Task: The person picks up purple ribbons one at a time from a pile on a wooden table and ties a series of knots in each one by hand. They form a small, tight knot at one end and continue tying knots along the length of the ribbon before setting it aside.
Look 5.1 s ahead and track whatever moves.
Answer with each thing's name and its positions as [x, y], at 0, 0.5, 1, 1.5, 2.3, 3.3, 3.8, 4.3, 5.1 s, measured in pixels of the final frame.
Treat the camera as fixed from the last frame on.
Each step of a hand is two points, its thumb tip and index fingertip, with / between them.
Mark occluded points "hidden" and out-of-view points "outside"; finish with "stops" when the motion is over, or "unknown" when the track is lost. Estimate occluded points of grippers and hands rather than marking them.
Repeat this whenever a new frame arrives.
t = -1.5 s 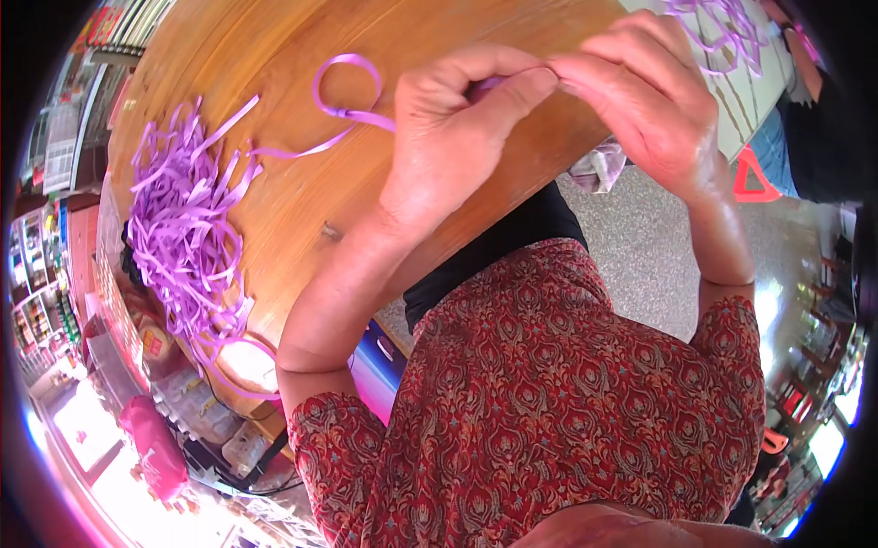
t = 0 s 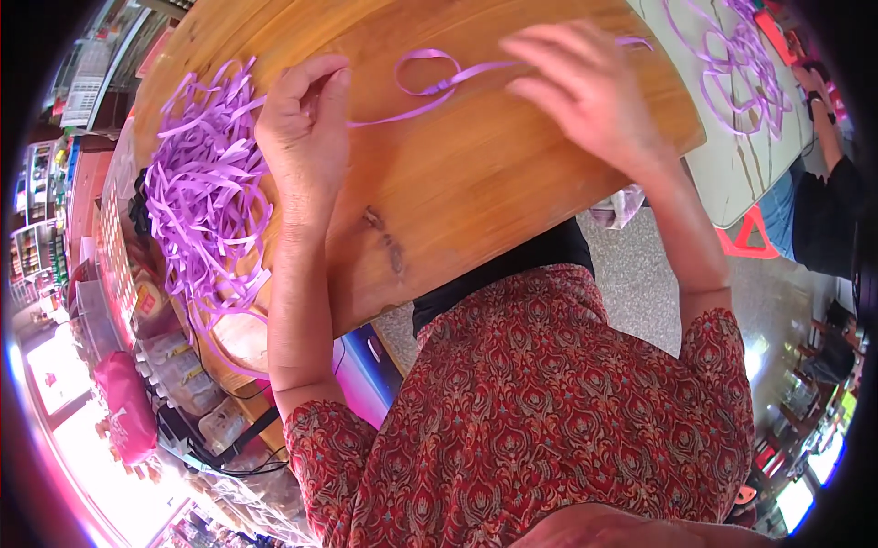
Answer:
purple ribbon with clasp: [442, 88] [440, 67] [507, 104] [549, 114] [534, 95] [628, 93] [659, 131] [698, 126] [630, 99]
left hand: [347, 74]/[344, 60] [385, 75]/[371, 41] [482, 107]/[478, 45] [505, 100]/[522, 108] [511, 161]/[506, 54] [505, 115]/[510, 70] [622, 168]/[627, 83] [651, 158]/[659, 94] [472, 125]/[465, 106]
right hand: [532, 77]/[519, 41] [465, 71]/[454, 56] [556, 110]/[525, 50] [590, 99]/[582, 57] [583, 105]/[561, 50] [679, 123]/[711, 52] [711, 132]/[756, 96] [711, 164]/[747, 111] [738, 134]/[754, 105]

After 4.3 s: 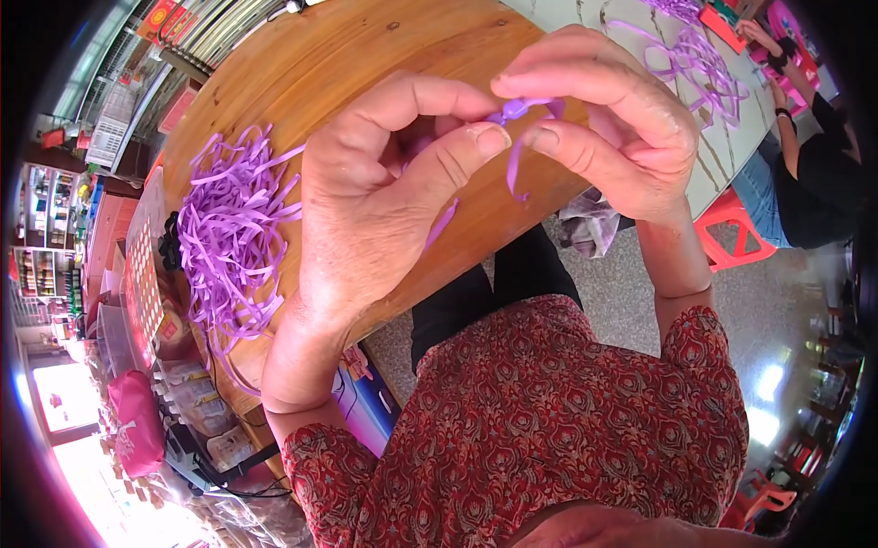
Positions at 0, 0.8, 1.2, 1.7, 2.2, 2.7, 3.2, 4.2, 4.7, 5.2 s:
purple ribbon with clasp: [510, 111] [478, 115] [458, 89] [434, 161] [355, 194] [238, 211] [306, 218] [317, 195] [317, 162] [335, 145]
left hand: [490, 143]/[487, 104] [396, 156]/[386, 144] [277, 179]/[268, 176] [215, 223]/[214, 219] [223, 248]/[218, 241] [168, 291]/[178, 272] [145, 311]/[148, 283] [267, 188]/[247, 161] [294, 152]/[272, 135] [314, 131]/[301, 115]
right hand: [535, 131]/[518, 84] [584, 107]/[578, 78] [693, 69]/[691, 57] [723, 96]/[722, 88] [465, 77]/[460, 70] [270, 120]/[274, 110] [278, 102]/[286, 98] [309, 129]/[288, 121] [325, 125]/[297, 113] [333, 116]/[314, 97]

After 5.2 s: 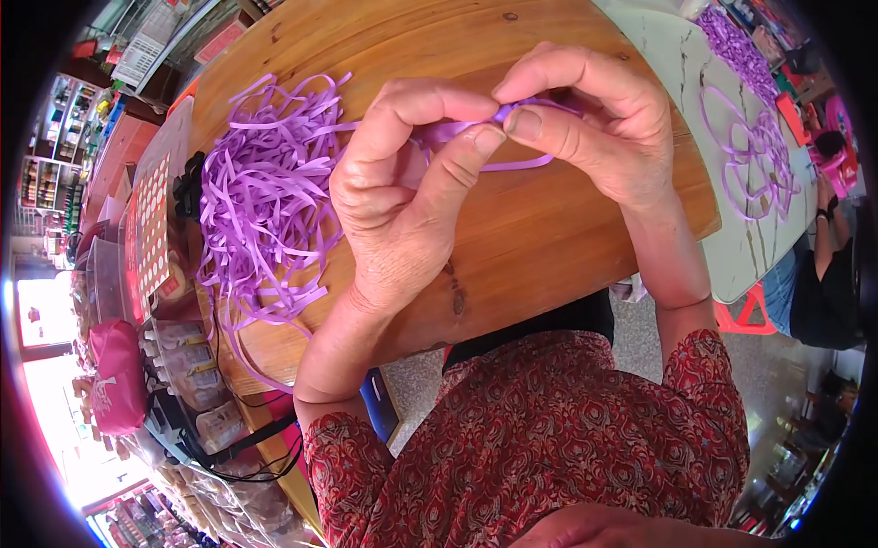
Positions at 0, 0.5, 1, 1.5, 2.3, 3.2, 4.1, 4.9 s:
purple ribbon with clasp: [516, 164] [554, 121] [565, 234] [530, 227] [537, 224] [539, 221] [545, 208] [545, 213]
left hand: [489, 133]/[481, 106] [492, 67]/[515, 58] [566, 117]/[569, 91] [515, 108]/[517, 91] [521, 120]/[517, 102] [519, 130]/[514, 103] [542, 166]/[542, 144] [530, 142]/[528, 127]
right hand: [519, 124]/[505, 90] [633, 123]/[637, 87] [601, 119]/[604, 82] [551, 120]/[530, 84] [557, 111]/[553, 90] [550, 125]/[554, 94] [569, 166]/[571, 126] [562, 150]/[551, 92]

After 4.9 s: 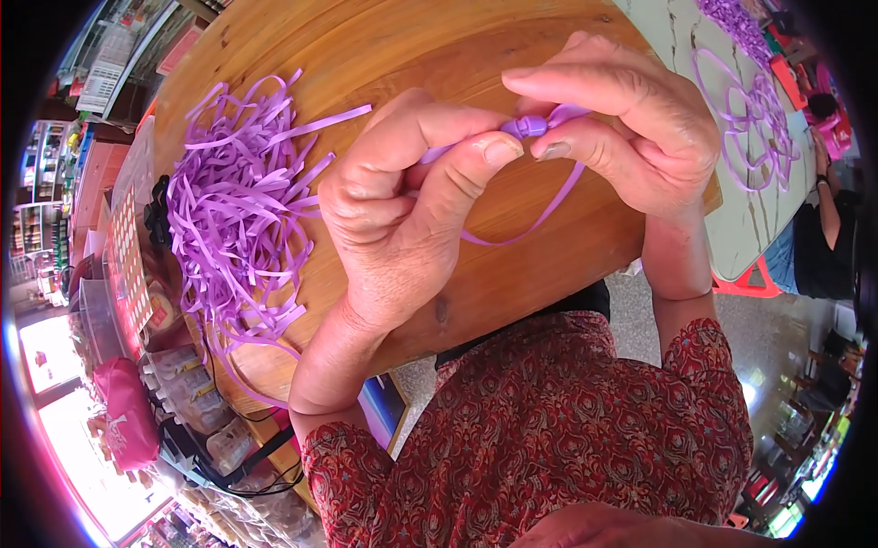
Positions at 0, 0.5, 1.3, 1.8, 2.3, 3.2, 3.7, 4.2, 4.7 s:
purple ribbon with clasp: [521, 236] [528, 221] [490, 217] [512, 213] [516, 216] [517, 206] [517, 222] [517, 218] [530, 249]
left hand: [498, 144]/[494, 125] [492, 144]/[493, 123] [492, 182]/[492, 158] [489, 127]/[488, 109] [493, 137]/[493, 117] [501, 126]/[502, 128] [471, 101]/[487, 108] [496, 126]/[493, 105] [457, 130]/[466, 136]
right hand: [540, 150]/[521, 77] [540, 146]/[532, 99] [550, 182]/[510, 130] [545, 123]/[513, 70] [570, 131]/[528, 91] [529, 140]/[503, 95] [529, 129]/[498, 76] [527, 104]/[505, 68] [508, 136]/[507, 120]

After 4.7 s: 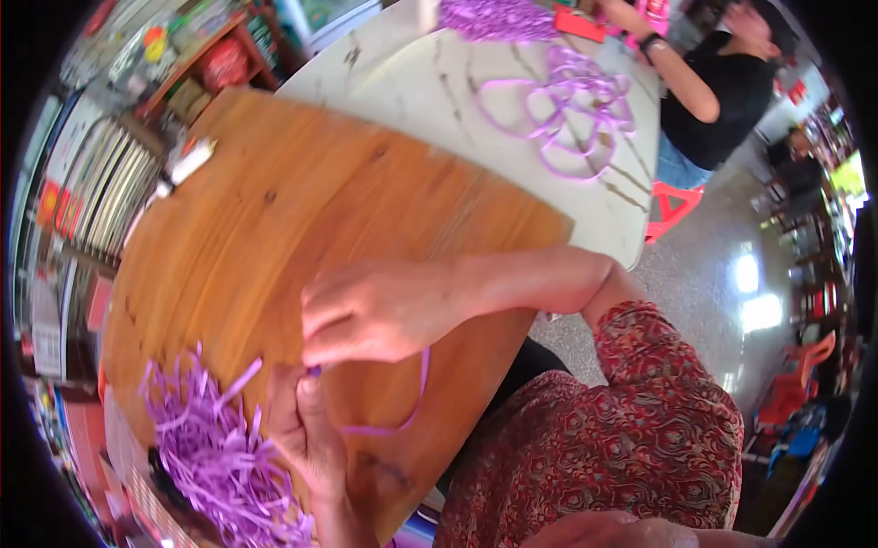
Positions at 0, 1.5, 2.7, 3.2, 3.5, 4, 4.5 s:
purple ribbon with clasp: [403, 425] [418, 414] [405, 414] [401, 409] [395, 413] [401, 413] [398, 423]
left hand: [306, 377]/[318, 370] [297, 356]/[313, 362] [324, 350]/[316, 345] [341, 358]/[330, 350] [358, 376]/[339, 369] [372, 401]/[356, 390] [353, 372]/[326, 362]
right hand: [336, 365]/[328, 354] [321, 365]/[320, 341] [352, 349]/[315, 334] [356, 349]/[336, 336] [363, 382]/[349, 359] [352, 391]/[372, 397] [313, 324]/[354, 358]

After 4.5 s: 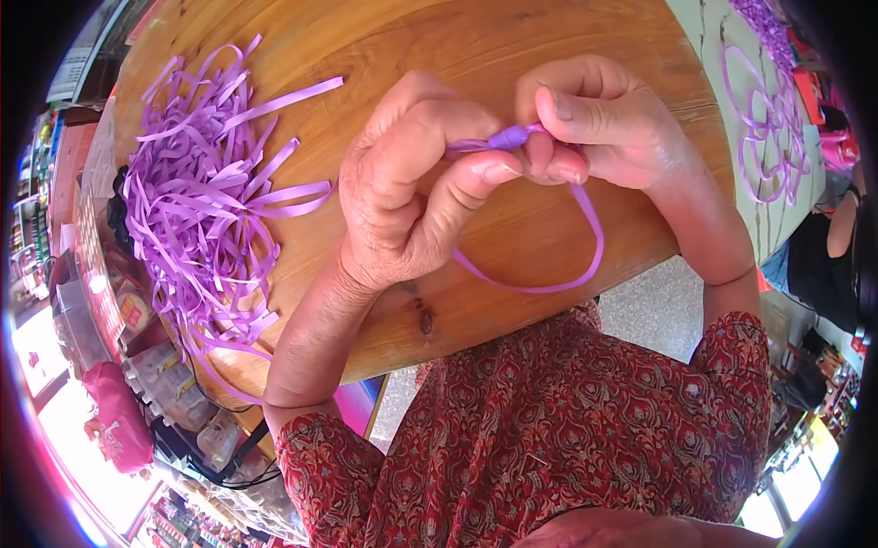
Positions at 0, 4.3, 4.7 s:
left hand: [519, 173]/[493, 133] [479, 120]/[469, 106] [506, 106]/[512, 65]
right hand: [546, 69]/[541, 158] outside [188, 116]/[178, 101]

